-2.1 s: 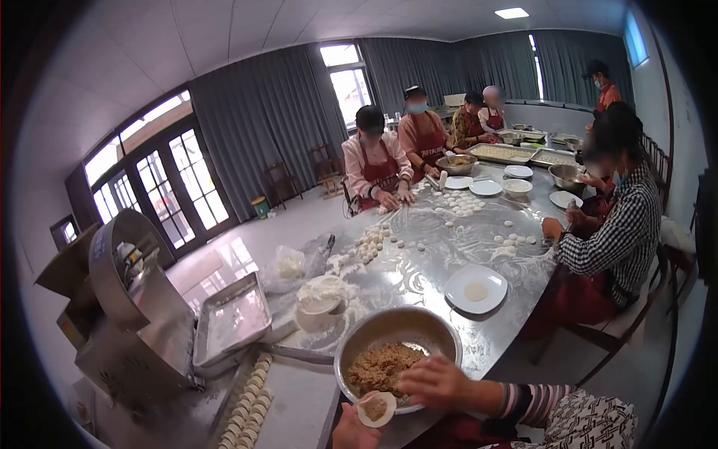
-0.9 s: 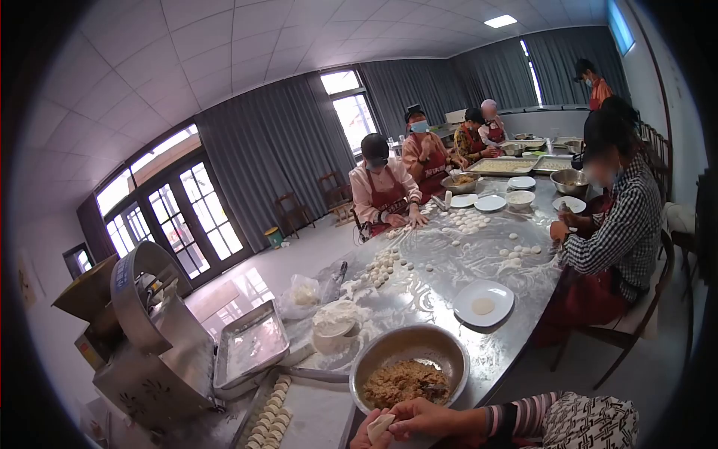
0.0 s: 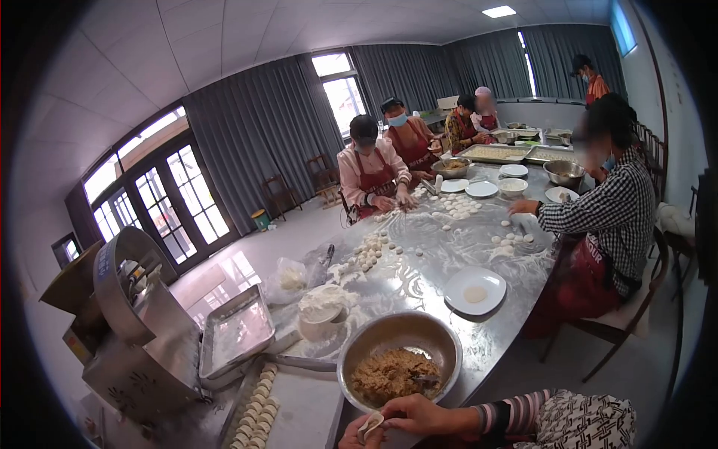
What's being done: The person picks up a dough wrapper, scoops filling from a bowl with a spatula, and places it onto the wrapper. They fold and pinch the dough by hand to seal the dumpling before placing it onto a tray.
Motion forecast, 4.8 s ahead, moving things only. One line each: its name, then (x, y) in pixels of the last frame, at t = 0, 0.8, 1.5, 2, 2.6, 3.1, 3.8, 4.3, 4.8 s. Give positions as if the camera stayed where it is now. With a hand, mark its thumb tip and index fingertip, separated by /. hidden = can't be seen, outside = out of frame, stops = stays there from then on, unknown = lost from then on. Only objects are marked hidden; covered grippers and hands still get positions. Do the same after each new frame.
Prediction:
right hand: (386, 426)/(381, 417) (391, 422)/(387, 415) (387, 420)/(386, 416) (387, 420)/(385, 413) (454, 278)/(462, 238) (397, 422)/(394, 412) (390, 422)/(385, 413) stops

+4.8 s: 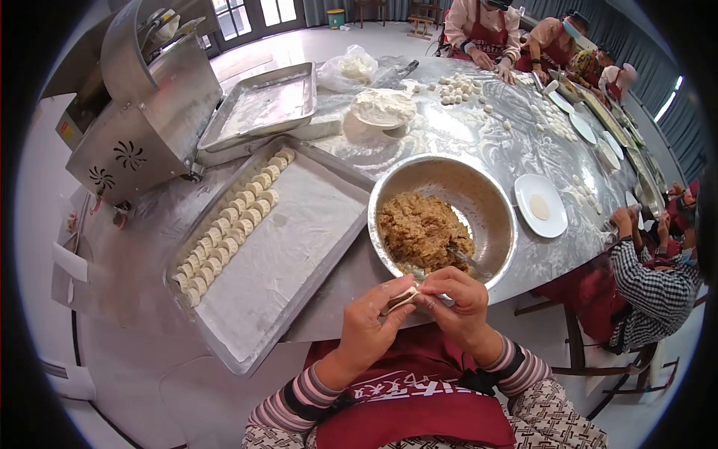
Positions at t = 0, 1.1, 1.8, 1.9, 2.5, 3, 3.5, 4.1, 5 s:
filled dough dumpling: (402, 299) (399, 309) (408, 311) (410, 311) (401, 302) (403, 299) (405, 297) stops
left hand: (408, 306)/(408, 279) (411, 313)/(407, 290) (415, 310)/(416, 286) (416, 318)/(410, 293) (407, 308)/(407, 286) (412, 307)/(408, 282) (400, 301)/(403, 275) (406, 302)/(403, 273) (413, 307)/(404, 270)

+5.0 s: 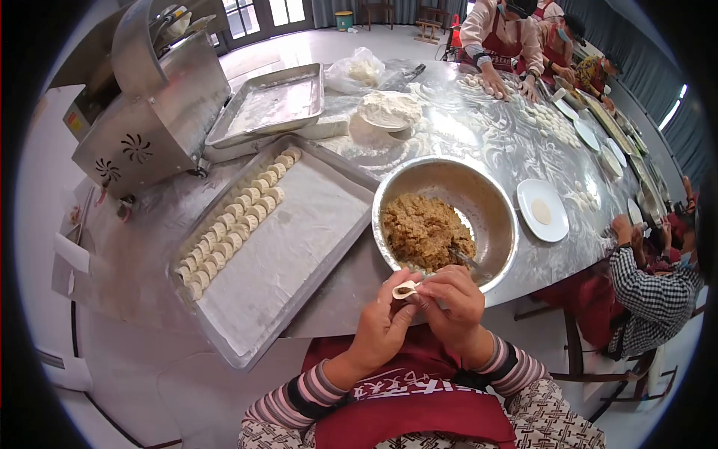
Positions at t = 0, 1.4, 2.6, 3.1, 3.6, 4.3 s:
filled dough dumpling: (406, 290) (409, 291) (398, 302) (407, 296) (404, 292) (404, 285)
right hand: (415, 299)/(423, 290) (414, 300)/(416, 293) (399, 310)/(392, 297) (412, 296)/(409, 282) (417, 289)/(415, 270) (417, 286)/(416, 272)

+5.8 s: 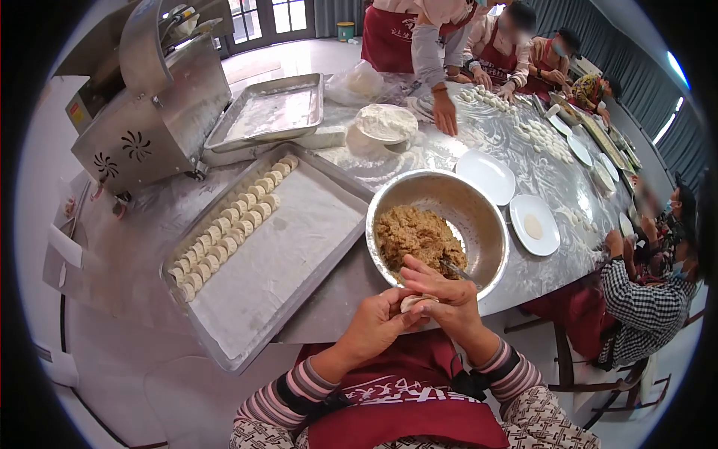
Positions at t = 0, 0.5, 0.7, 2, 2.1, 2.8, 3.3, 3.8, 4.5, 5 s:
filled dough dumpling: (416, 303) (413, 307) (425, 303) (422, 287) (424, 290) (424, 304) (422, 306) (425, 305) (413, 309) (413, 308)
left hand: (418, 307)/(423, 298) (417, 312)/(422, 300) (422, 310)/(426, 303) (425, 287)/(429, 270) (425, 291)/(430, 275) (421, 311)/(426, 298) (424, 313)/(429, 297) (424, 313)/(430, 297) (418, 315)/(422, 298) (420, 314)/(423, 297)
right hand: (416, 300)/(411, 285) (415, 306)/(408, 296) (412, 312)/(403, 293) (531, 181)/(543, 148) (484, 240)/(489, 203) (417, 312)/(415, 292) (413, 315)/(412, 299) (415, 318)/(412, 293) (410, 320)/(407, 303) (407, 322)/(405, 293)

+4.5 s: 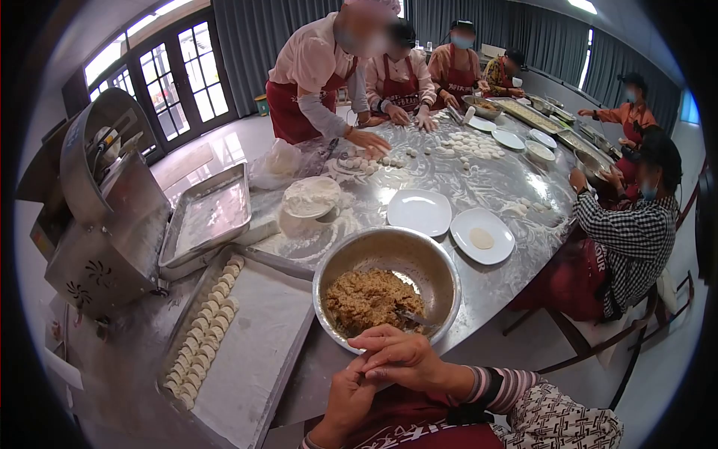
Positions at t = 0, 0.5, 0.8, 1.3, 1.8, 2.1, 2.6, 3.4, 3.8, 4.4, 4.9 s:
filled dough dumpling: (374, 368) (373, 368) (377, 364) (376, 364) (373, 368) (379, 360) (381, 340) (386, 348) (387, 348) (376, 360) (370, 363)
left hand: (381, 371)/(382, 354) (382, 370)/(382, 353) (381, 370)/(380, 348) (382, 370)/(381, 348) (382, 368)/(384, 350) (381, 367)/(383, 348) (385, 346)/(387, 323) (391, 355)/(390, 332) (390, 357)/(390, 334) (393, 358)/(393, 339) (389, 364)/(388, 347)
right hand: (372, 379)/(361, 366) (371, 381)/(356, 359) (369, 379)/(356, 351) (371, 378)/(357, 354) (372, 377)/(363, 364) (371, 372)/(361, 357) (395, 344)/(383, 330) (379, 356)/(372, 339) (378, 359)/(370, 342) (377, 369)/(368, 356) (373, 367)/(365, 362)

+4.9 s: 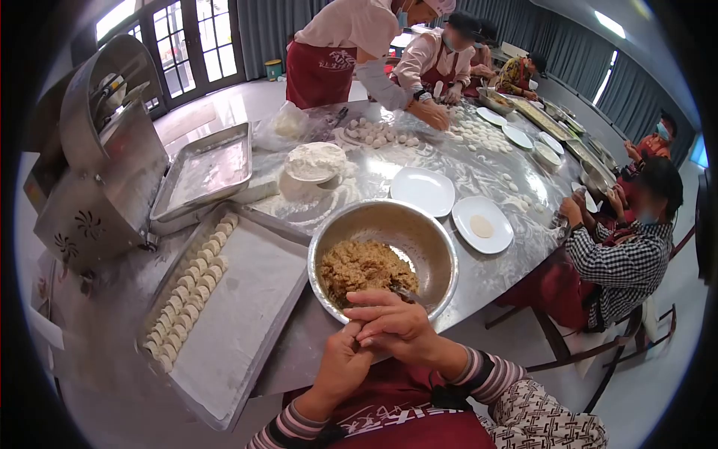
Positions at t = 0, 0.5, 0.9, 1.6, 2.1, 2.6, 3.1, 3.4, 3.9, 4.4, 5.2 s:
filled dough dumpling: (363, 338) (357, 341) (361, 335) (366, 333) (361, 331) (339, 349) (260, 362) (253, 360) (234, 366) (215, 350) (228, 251)
left hand: (382, 341)/(383, 323) (374, 342)/(375, 317) (376, 340)/(374, 316) (379, 337)/(374, 310) (376, 333)/(366, 308) (315, 346)/(356, 324) (216, 355)/(270, 335) (215, 356)/(258, 331) (206, 358)/(243, 337) (189, 359)/(215, 341) (216, 362)/(230, 350)
right hand: (366, 343)/(360, 336) (365, 340)/(357, 334) (366, 340)/(361, 331) (374, 337)/(369, 324) (373, 336)/(371, 316) (349, 359)/(337, 352) (283, 370)/(255, 340) (264, 358)/(251, 343) (241, 364)/(226, 352) (228, 350)/(211, 349) (229, 249)/(231, 245)

